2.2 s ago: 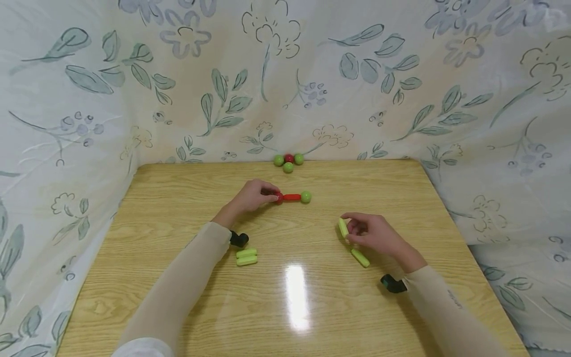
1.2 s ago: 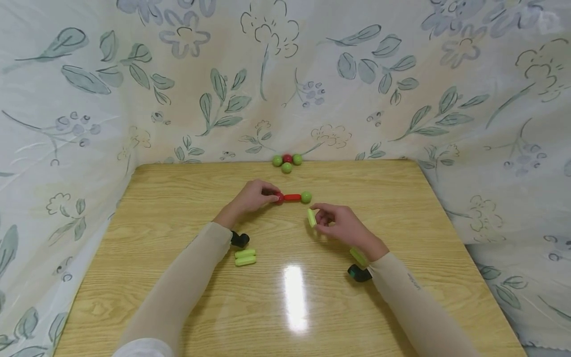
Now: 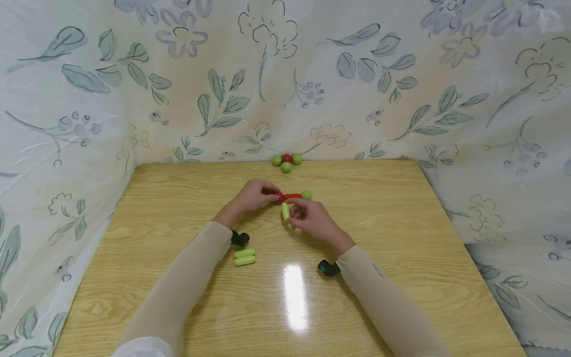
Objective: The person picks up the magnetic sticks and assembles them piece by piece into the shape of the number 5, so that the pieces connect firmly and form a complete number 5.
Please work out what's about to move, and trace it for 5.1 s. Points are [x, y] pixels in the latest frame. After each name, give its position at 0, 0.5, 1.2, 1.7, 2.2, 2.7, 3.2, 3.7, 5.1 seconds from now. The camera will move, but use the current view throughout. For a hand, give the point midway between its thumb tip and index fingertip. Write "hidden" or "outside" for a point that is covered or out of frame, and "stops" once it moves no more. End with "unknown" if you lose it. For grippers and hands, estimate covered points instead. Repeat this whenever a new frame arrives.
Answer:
right hand: [288, 212] [284, 213] [283, 211] [280, 215] [278, 217] [279, 217] [279, 216] [279, 214] [286, 192]

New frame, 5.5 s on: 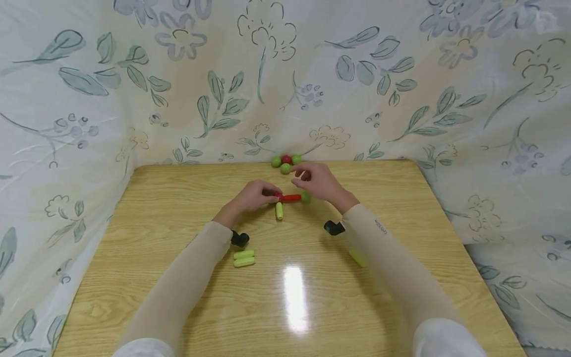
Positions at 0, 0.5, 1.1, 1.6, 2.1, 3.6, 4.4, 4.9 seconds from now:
green magnetic ball: [285, 169] [285, 169] [285, 169] [284, 170] [290, 173] [298, 173] [302, 175] [303, 179]
right hand: [292, 177] [291, 168] [287, 166] [288, 170] [291, 173] [301, 172] [305, 174] [305, 178]

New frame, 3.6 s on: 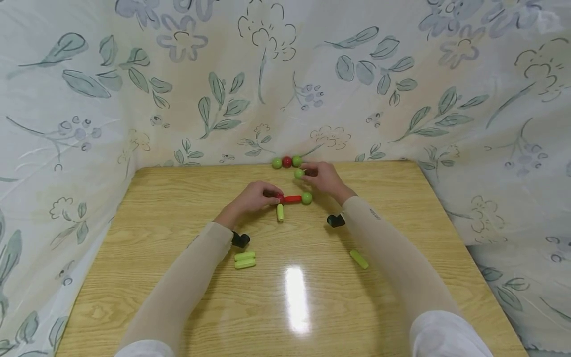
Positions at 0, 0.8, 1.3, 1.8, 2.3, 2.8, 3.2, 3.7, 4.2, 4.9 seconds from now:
green magnetic ball: [299, 174] [303, 176] [303, 179] [305, 186] [301, 197] [295, 210] [290, 219] [286, 225] [284, 228] [282, 229]
right hand: [302, 173] [305, 175] [306, 179] [307, 186] [304, 197] [298, 211] [293, 220] [289, 227] stops

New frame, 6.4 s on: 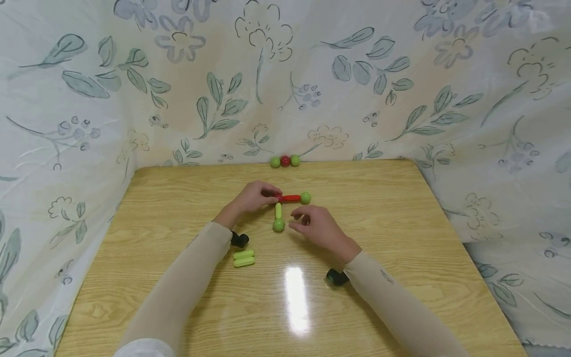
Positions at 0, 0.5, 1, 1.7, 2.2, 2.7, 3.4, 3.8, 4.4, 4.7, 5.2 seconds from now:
yellow-green magnetic stick: hidden [356, 256] [356, 256] [356, 256] [356, 256] [354, 252] [352, 249] [348, 244] [333, 229] [321, 225] [311, 222]
left hand: [281, 197] [280, 195] [270, 202] [277, 221] [280, 225] stops
right hand: [292, 222] [318, 217] [344, 221] [352, 239] [351, 249] [351, 255] [352, 252] [348, 245] [333, 231] [321, 226] [310, 222]

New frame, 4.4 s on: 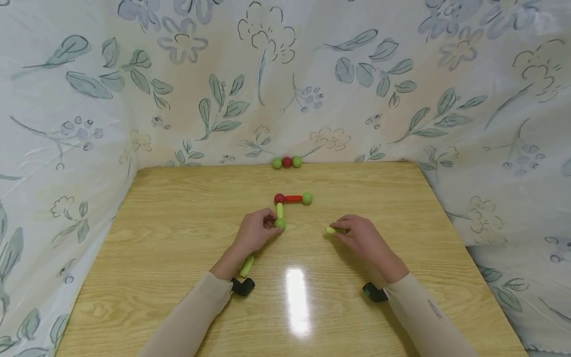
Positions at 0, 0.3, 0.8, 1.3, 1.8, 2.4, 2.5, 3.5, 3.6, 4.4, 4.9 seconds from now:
yellow-green magnetic stick: [335, 231] [323, 227] [312, 224] [304, 222] [299, 221] stops
right hand: [335, 233] [323, 228] [312, 224] [304, 223] [298, 222] [295, 223] [295, 223] [295, 224] [295, 224] [307, 194] [314, 171]

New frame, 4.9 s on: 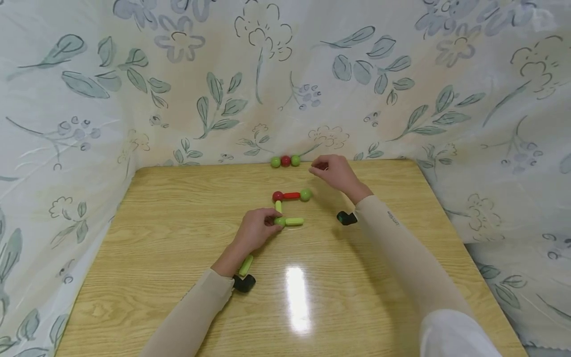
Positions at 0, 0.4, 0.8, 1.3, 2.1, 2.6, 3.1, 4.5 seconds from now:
green magnetic ball: [295, 160] [295, 160] [295, 160] [295, 160] [301, 166] [305, 168] [308, 171] [318, 175]
right hand: [313, 169] [307, 159] [301, 156] [298, 160] [302, 166] [306, 167] [309, 168] [319, 175]

